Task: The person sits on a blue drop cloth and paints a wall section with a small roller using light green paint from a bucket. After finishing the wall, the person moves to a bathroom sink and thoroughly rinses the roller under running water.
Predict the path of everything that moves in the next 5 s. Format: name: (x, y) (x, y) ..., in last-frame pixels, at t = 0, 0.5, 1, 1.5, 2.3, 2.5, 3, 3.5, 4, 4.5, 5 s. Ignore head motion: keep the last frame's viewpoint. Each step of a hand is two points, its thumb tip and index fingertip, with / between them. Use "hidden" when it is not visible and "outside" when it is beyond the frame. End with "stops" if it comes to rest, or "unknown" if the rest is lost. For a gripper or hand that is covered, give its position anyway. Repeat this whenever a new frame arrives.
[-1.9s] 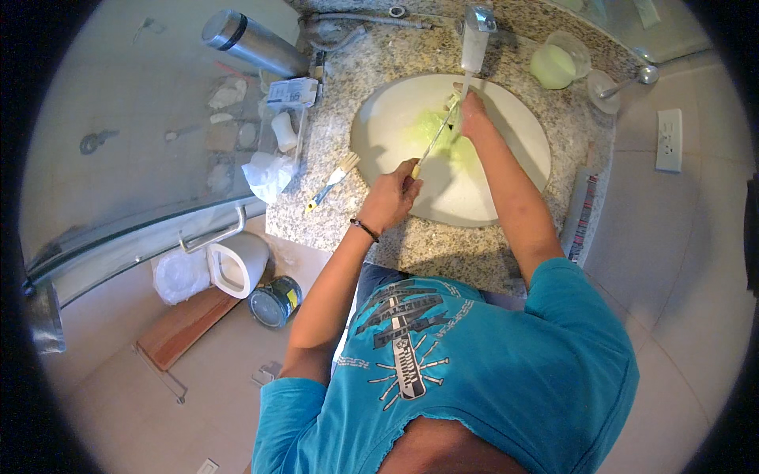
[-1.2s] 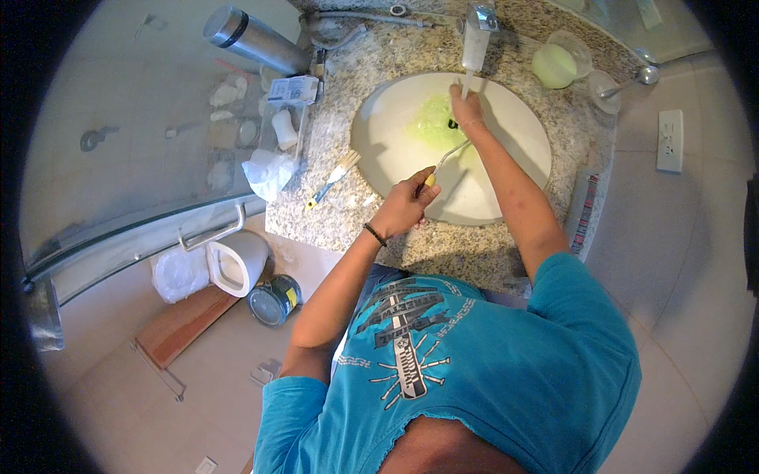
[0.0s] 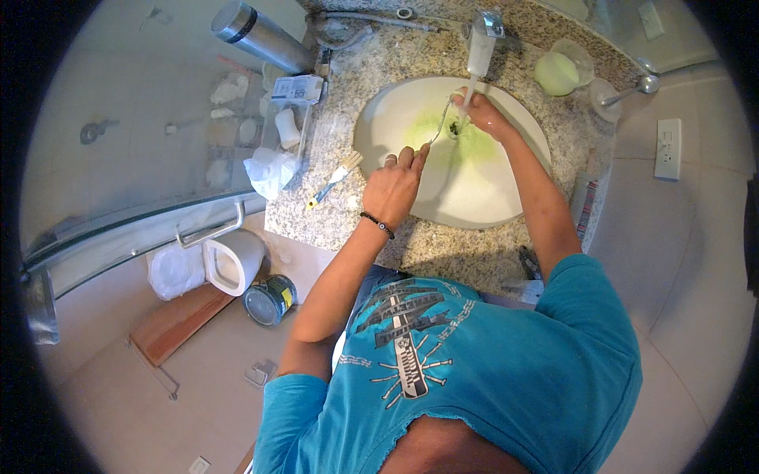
small paint roller with red and yellow handle: (438, 132) (436, 139) (447, 157) (437, 151) (426, 134) (435, 131) (433, 139) (448, 158) (442, 142) (438, 142) (431, 134)
left hand: (409, 174)/(422, 144) (410, 181)/(416, 154) (428, 198)/(429, 168) (426, 184)/(425, 169) (392, 177)/(408, 147) (406, 179)/(418, 147) (406, 184)/(414, 153) (432, 200)/(437, 165) (433, 178)/(432, 149) (417, 186)/(421, 150) (419, 181)/(419, 145)
right hand: (452, 98)/(452, 99) (454, 99)/(446, 97) (437, 101)/(444, 100) (456, 88)/(447, 93) (462, 106)/(451, 109) (451, 102)/(451, 103) (450, 96)/(443, 100) (443, 94)/(450, 95) (474, 81)/(458, 86) (456, 85)/(447, 88) (448, 86)/(452, 95)

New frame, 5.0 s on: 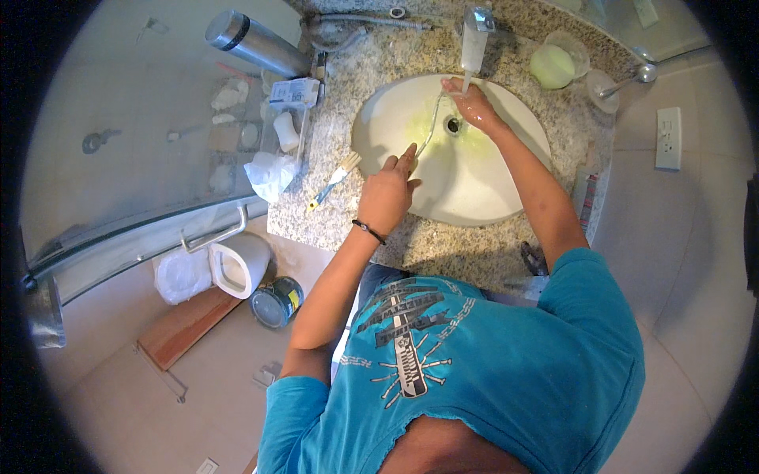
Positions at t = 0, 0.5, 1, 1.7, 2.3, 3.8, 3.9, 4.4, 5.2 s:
small paint roller with red and yellow handle: (429, 133) (437, 148) (446, 149) (431, 137) (436, 135) (413, 127) (418, 126) (438, 137) (442, 151)
left hand: (418, 179)/(416, 144) (406, 187)/(411, 160) (435, 190)/(429, 180) (418, 176)/(416, 153) (411, 176)/(416, 148) (386, 172)/(397, 145) (388, 170)/(402, 140) (419, 180)/(419, 155) (424, 188)/(414, 166)
right hand: (444, 84)/(449, 93) (443, 102)/(437, 106) (456, 80)/(449, 88) (446, 93)/(444, 99) (454, 86)/(443, 89) (454, 89)/(443, 87) (449, 98)/(440, 98) (462, 85)/(455, 89) (461, 82)/(460, 86)

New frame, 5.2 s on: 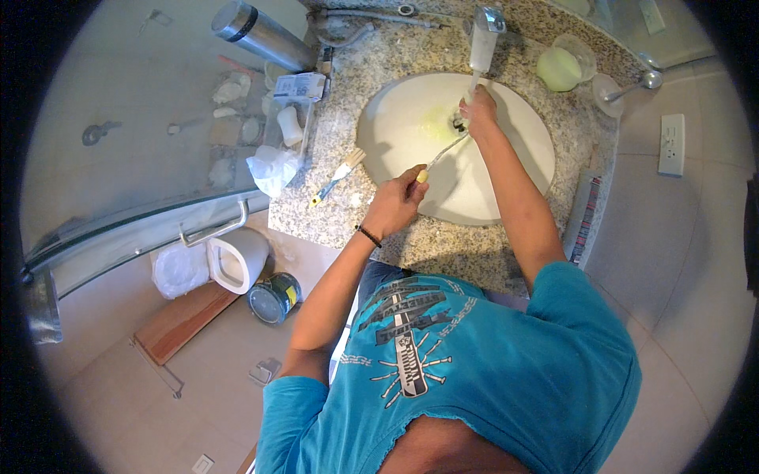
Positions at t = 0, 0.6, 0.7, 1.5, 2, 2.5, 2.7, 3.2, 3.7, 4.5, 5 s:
small paint roller with red and yellow handle: (446, 149) (442, 145) (435, 135) (432, 134) (445, 128) (437, 129) (440, 127) (430, 128) (442, 147) (442, 146) (436, 124)
left hand: (428, 186)/(419, 164) (423, 182)/(422, 159) (409, 180)/(411, 155) (425, 169)/(423, 163) (429, 161)/(425, 147) (424, 153)/(426, 156) (425, 155)/(425, 154) (402, 168)/(408, 145) (425, 190)/(422, 159) (426, 174)/(421, 163) (412, 171)/(420, 142)
right hand: (467, 82)/(465, 86) (461, 75)/(454, 83) (462, 78)/(451, 82) (448, 94)/(444, 92) (472, 79)/(468, 92) (460, 96)/(460, 89) (457, 96)/(457, 88) (460, 85)/(451, 81) (440, 85)/(443, 90) (468, 78)/(461, 85) (453, 88)/(453, 95)

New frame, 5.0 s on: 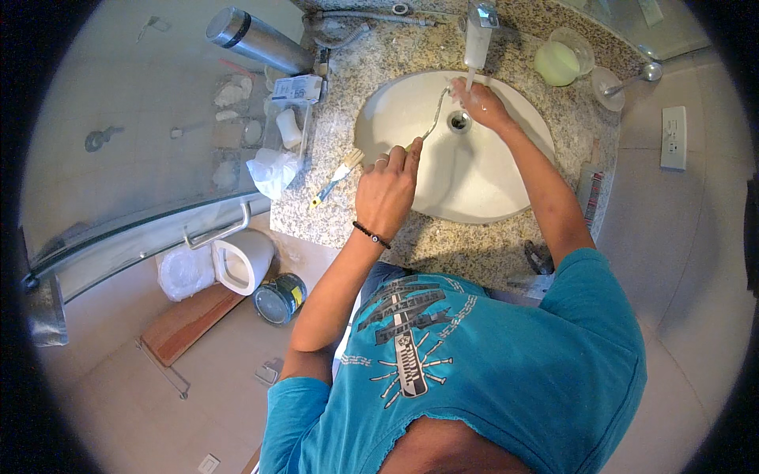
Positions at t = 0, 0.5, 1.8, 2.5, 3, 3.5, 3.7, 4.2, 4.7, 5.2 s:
small paint roller with red and yellow handle: (434, 122) (433, 133) (439, 140) (449, 138) (443, 139) (434, 143) (409, 126) (443, 133) (440, 124) (433, 130)
left hand: (410, 171)/(417, 141) (403, 179)/(407, 151) (417, 183)/(415, 161) (442, 182)/(431, 155) (404, 186)/(421, 154) (415, 185)/(413, 163) (379, 174)/(387, 148) (427, 175)/(420, 154) (424, 163)/(420, 143) (410, 159)/(419, 153)
right hand: (451, 86)/(452, 92) (453, 81)/(443, 83) (463, 73)/(454, 77) (459, 83)/(468, 86) (442, 96)/(443, 93) (462, 71)/(455, 79) (452, 88)/(439, 94) (465, 71)/(459, 84) (468, 74)/(455, 75) (483, 79)/(473, 81)

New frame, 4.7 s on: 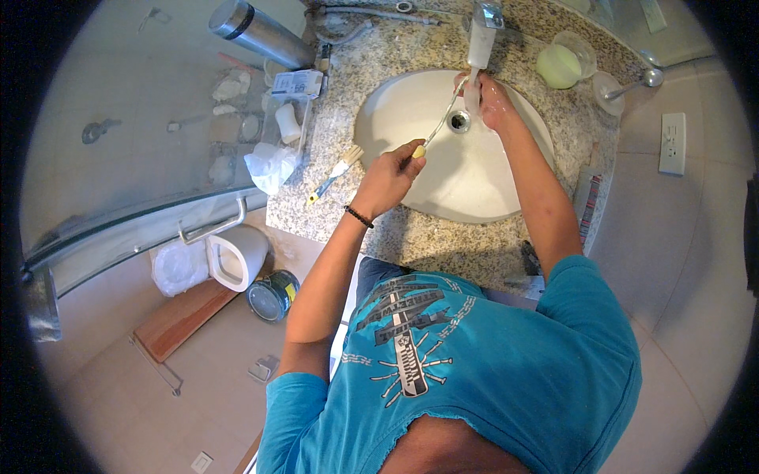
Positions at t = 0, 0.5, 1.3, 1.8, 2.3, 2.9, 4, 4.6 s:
small paint roller with red and yellow handle: (440, 123) (433, 129) (445, 144) (441, 143) (411, 140) (399, 151) (447, 42) (559, 46)
left hand: (424, 161)/(420, 141) (410, 157)/(418, 151) (415, 161)/(432, 162) (424, 164)/(435, 163) (393, 184)/(396, 168) (381, 223)/(379, 188) (413, 133)/(421, 88) (533, 38)/(526, 35)
right hand: (469, 74)/(456, 74) (485, 79)/(475, 81) (476, 80)/(470, 75) (445, 73)/(448, 82) (417, 61)/(425, 77) (389, 23)/(399, 32) (491, 146)/(495, 136) (483, 154)/(489, 145)

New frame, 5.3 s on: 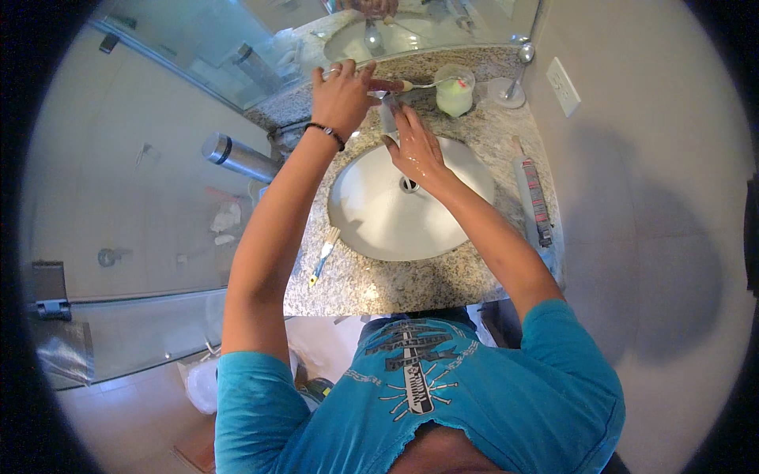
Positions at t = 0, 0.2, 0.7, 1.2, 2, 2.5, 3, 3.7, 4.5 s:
left hand: (372, 100)/(370, 67) (327, 127)/(316, 100) (305, 330)/(292, 324) (340, 427)/(337, 421) outside/(415, 472) outside outside outside outside
right hand: (388, 138)/(398, 107) (378, 128)/(385, 94) (400, 144)/(392, 120) (274, 322)/(263, 338) (333, 451)/(346, 461) outside/(342, 472) outside outside outside

